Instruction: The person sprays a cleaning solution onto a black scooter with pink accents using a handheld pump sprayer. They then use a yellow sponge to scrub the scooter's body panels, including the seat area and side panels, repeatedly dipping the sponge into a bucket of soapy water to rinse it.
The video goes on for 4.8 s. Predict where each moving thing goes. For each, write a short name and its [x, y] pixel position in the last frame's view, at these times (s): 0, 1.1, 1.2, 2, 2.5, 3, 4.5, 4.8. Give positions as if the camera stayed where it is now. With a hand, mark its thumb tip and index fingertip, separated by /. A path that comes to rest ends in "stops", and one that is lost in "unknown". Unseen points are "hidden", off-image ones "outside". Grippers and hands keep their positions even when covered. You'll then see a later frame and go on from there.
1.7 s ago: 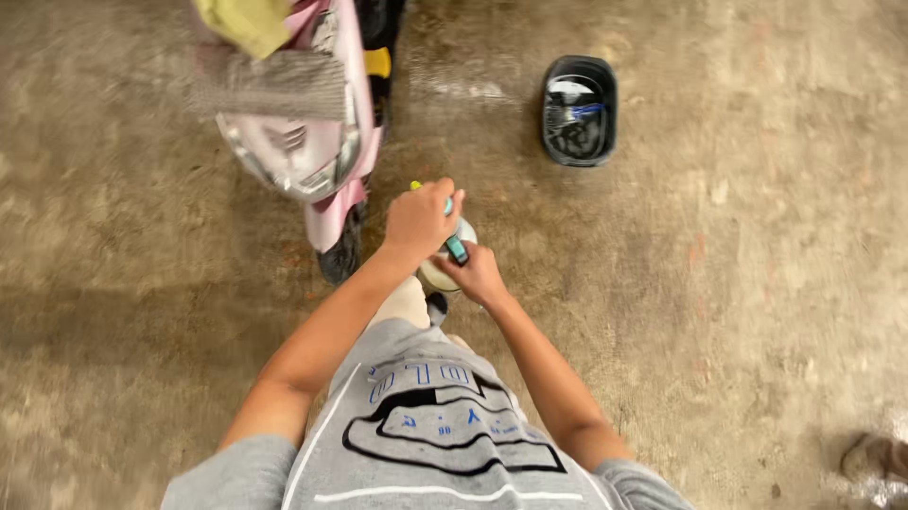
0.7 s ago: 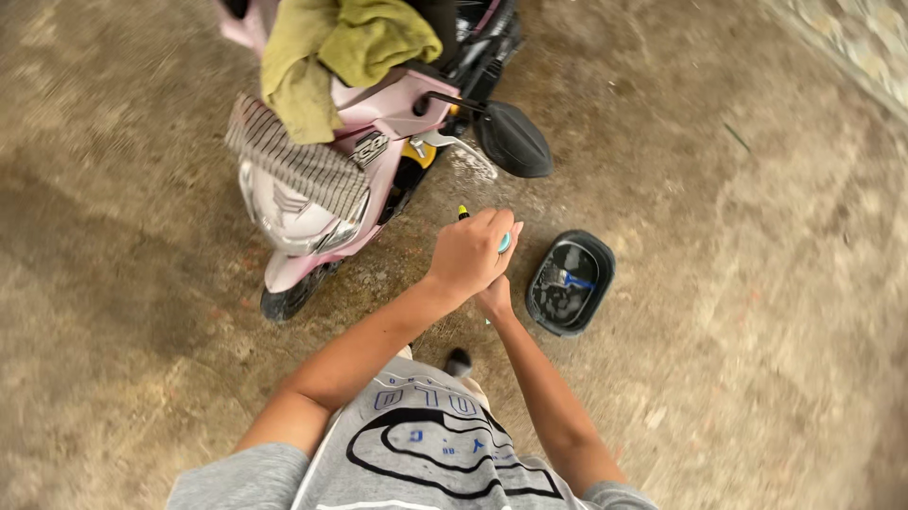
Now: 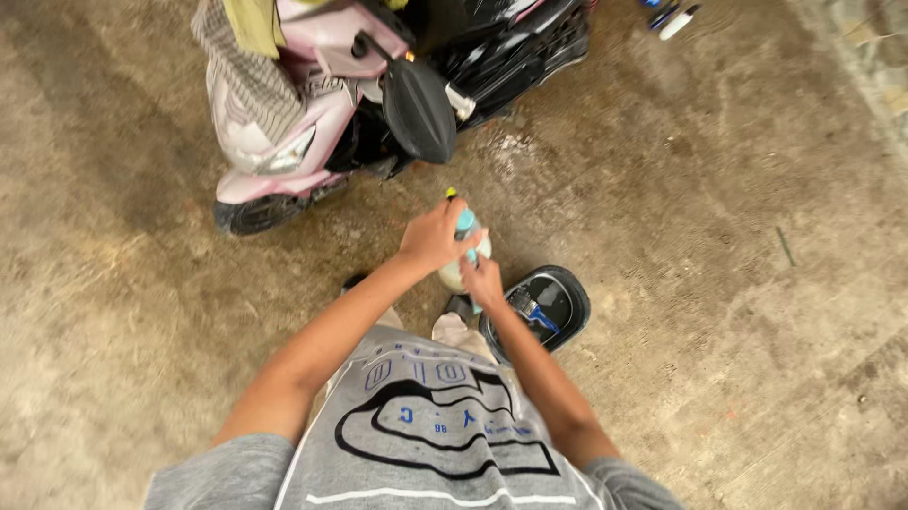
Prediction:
white pump sprayer with teal handle: [465, 252] [554, 220] [561, 208] [621, 114] [683, 110] [718, 96] [718, 111] [712, 114]
left hand: [481, 236]/[460, 217] [522, 174]/[510, 177] [544, 156]/[532, 160] [637, 54]/[620, 63] [697, 69]/[674, 61] [735, 56]/[707, 47] [727, 65]/[698, 61] [722, 74]/[691, 70]
right hand: [461, 256]/[463, 268] [546, 227]/[550, 240] [556, 210]/[560, 227] [624, 110]/[613, 139] [670, 109]/[665, 137] [698, 97]/[693, 125] stops

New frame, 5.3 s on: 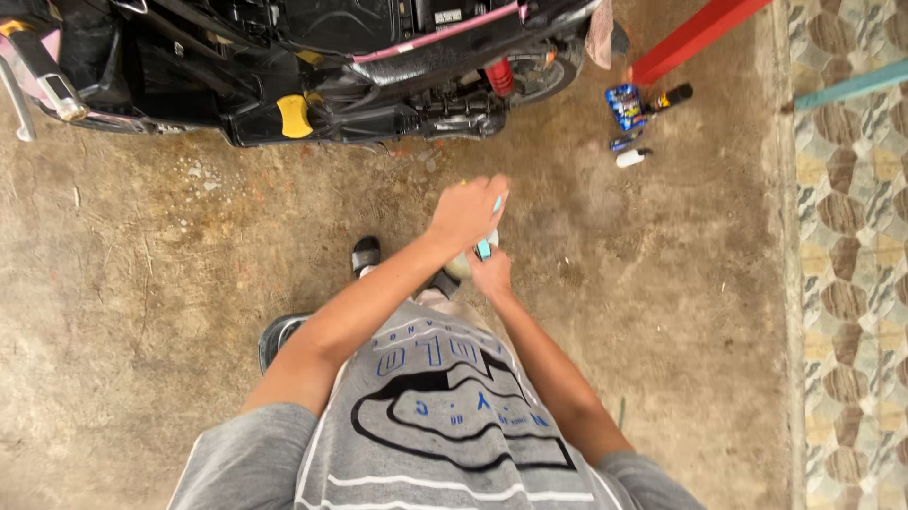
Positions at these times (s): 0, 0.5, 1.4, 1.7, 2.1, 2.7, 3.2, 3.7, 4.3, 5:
white pump sprayer with teal handle: [480, 241] [479, 233] [502, 244] [509, 245] [505, 246] [502, 249] [474, 242] [492, 234] [514, 245] [510, 251]
left hand: [501, 196]/[492, 190] [490, 188]/[481, 188] [494, 216]/[480, 190] [495, 217]/[480, 196] [500, 216]/[486, 196] [520, 225]/[511, 201] [477, 208]/[461, 191] [467, 200]/[450, 184] [513, 206]/[501, 189] [527, 212]/[516, 197]
right hand: [463, 246]/[476, 251] [473, 245]/[477, 243] [520, 216]/[503, 239] [532, 220]/[513, 239] [527, 222]/[508, 241] [515, 232]/[497, 252] [486, 225]/[480, 250] [509, 206]/[493, 228] [536, 224]/[514, 244] [529, 227]/[512, 251]

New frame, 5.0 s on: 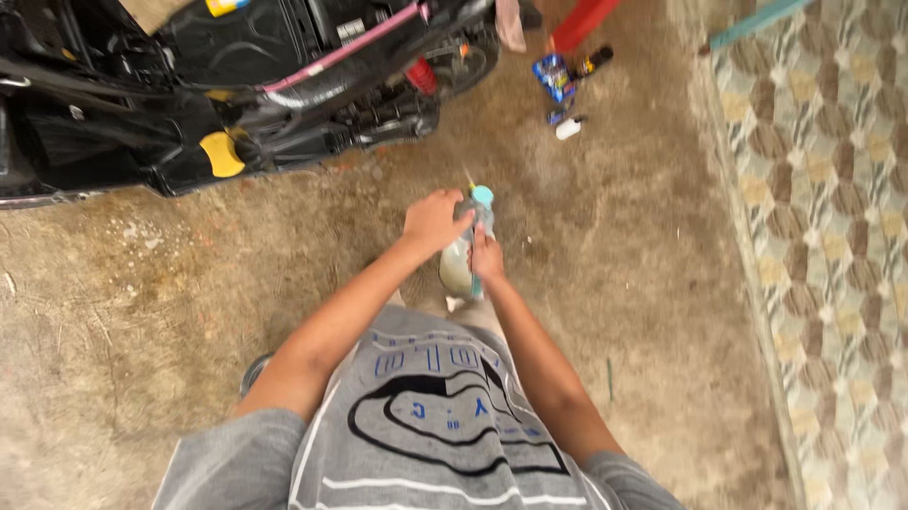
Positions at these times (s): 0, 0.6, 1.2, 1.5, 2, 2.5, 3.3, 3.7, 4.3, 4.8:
white pump sprayer with teal handle: [465, 246] [510, 224] [526, 216] [522, 223] [492, 234] [453, 254] [315, 295] [279, 298] [268, 278] [269, 281]
left hand: [471, 209]/[458, 195] [498, 198]/[479, 190] [523, 184]/[504, 175] [533, 180]/[512, 163] [485, 196]/[470, 192] [434, 230]/[417, 230] [306, 289]/[290, 296] [281, 298]/[256, 313] [280, 271]/[276, 277] [263, 229]/[256, 233]
right hand: [480, 218]/[469, 244] [511, 195]/[507, 220] [529, 186]/[522, 212] [510, 203]/[507, 223] [482, 217]/[487, 235] [443, 241]/[455, 254] [344, 298]/[350, 288] [308, 296]/[308, 289] [300, 281]/[297, 273] [235, 196]/[226, 184]

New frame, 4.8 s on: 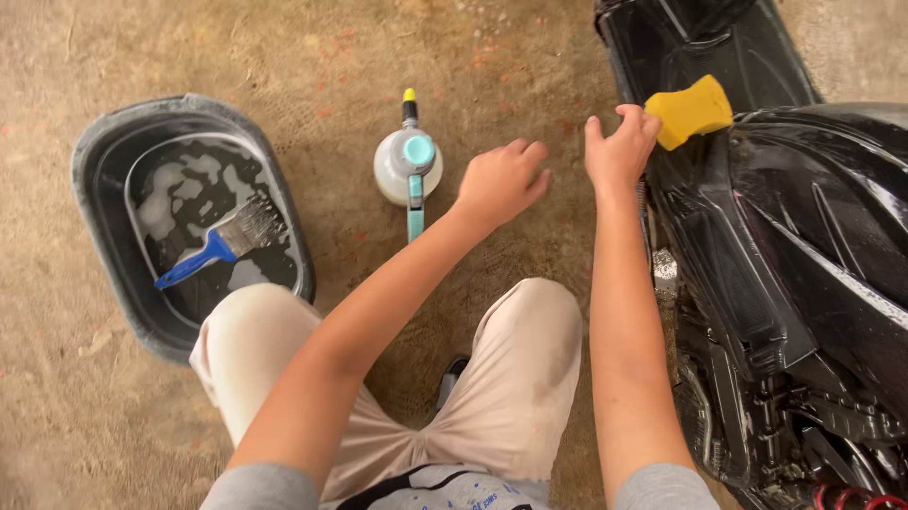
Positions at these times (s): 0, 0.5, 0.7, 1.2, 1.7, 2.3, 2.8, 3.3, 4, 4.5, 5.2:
yellow sponge: [688, 112] [693, 112] [665, 74] [205, 245] [240, 289] [259, 267] [220, 235] [462, 95] outside outside outside
left hand: [545, 174]/[535, 160] [651, 141]/[646, 126] [637, 108]/[632, 88] [195, 245]/[166, 244] [260, 322]/[250, 315] [263, 292]/[238, 275] [216, 243]/[180, 224] [456, 79]/[436, 42] [857, 150]/[905, 123] outside outside
right hand: [588, 117]/[615, 104] [642, 122]/[674, 105] [626, 100]/[652, 97] [241, 263]/[235, 230] [278, 286]/[249, 262] [293, 255]/[292, 251] [225, 241]/[221, 225] [453, 134]/[459, 79] [843, 216]/outside outside outside

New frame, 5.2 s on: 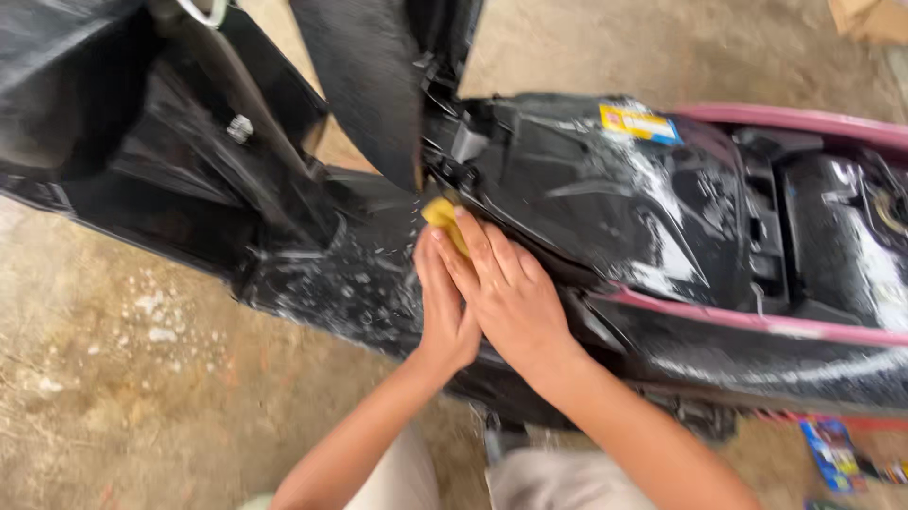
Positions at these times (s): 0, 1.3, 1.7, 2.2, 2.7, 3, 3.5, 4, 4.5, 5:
yellow sponge: [448, 227] [438, 199] [444, 202] [442, 195] [441, 190] [469, 221] [460, 215] [411, 207] [414, 214] [479, 246]
left hand: [475, 258]/[438, 211] [425, 196]/[407, 172] [438, 204]/[426, 164] [431, 223]/[433, 226] [414, 165]/[432, 168] [458, 225]/[430, 198] [449, 217]/[426, 188] [403, 199]/[408, 174] [394, 215]/[396, 185] [495, 269]/[451, 222]
right hand: [469, 277]/[439, 226] [621, 298]/[642, 256] [622, 298]/[642, 251] [651, 315]/[657, 262] [646, 308]/[653, 261] [630, 301]/[652, 257] [583, 289]/[626, 229] [568, 290]/[608, 232] [564, 285]/[602, 225] [561, 299]/[600, 232]

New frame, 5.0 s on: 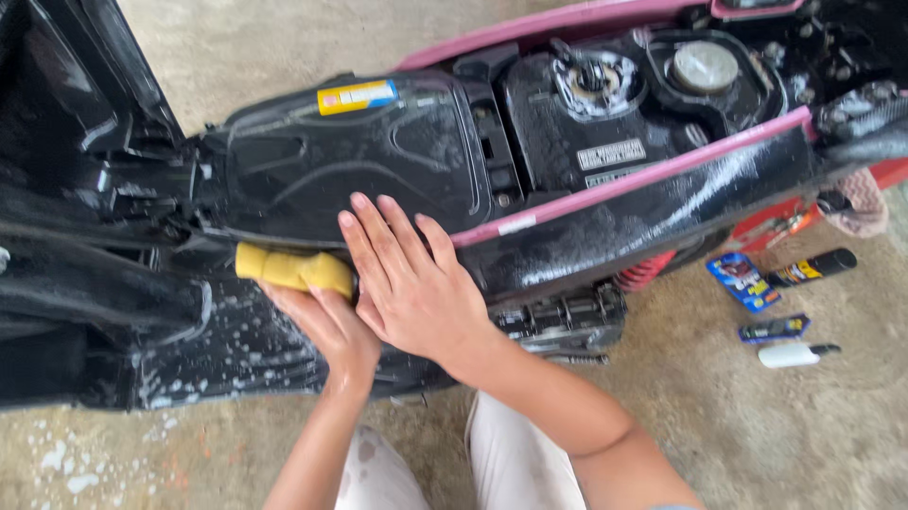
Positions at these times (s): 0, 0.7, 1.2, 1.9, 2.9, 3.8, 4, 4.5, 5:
yellow sponge: [295, 269] [380, 235] [315, 201] [606, 254] [716, 198] [753, 185] [470, 276] [751, 188] [460, 282]
left hand: [318, 282]/[260, 260] [380, 282]/[310, 203] [328, 274]/[235, 230] [348, 303]/[275, 259] [349, 305]/[287, 257] [367, 292]/[300, 237] [367, 284]/[304, 230] [355, 286]/[303, 234] [346, 280]/[309, 233]
right hand: [365, 283]/[353, 214] [399, 297]/[384, 218] [285, 220]/[288, 154] [587, 281]/[611, 228] [704, 210]/[754, 160] [738, 197]/[764, 155] [454, 300]/[467, 257] [718, 213]/[752, 168] [468, 301]/[460, 277]

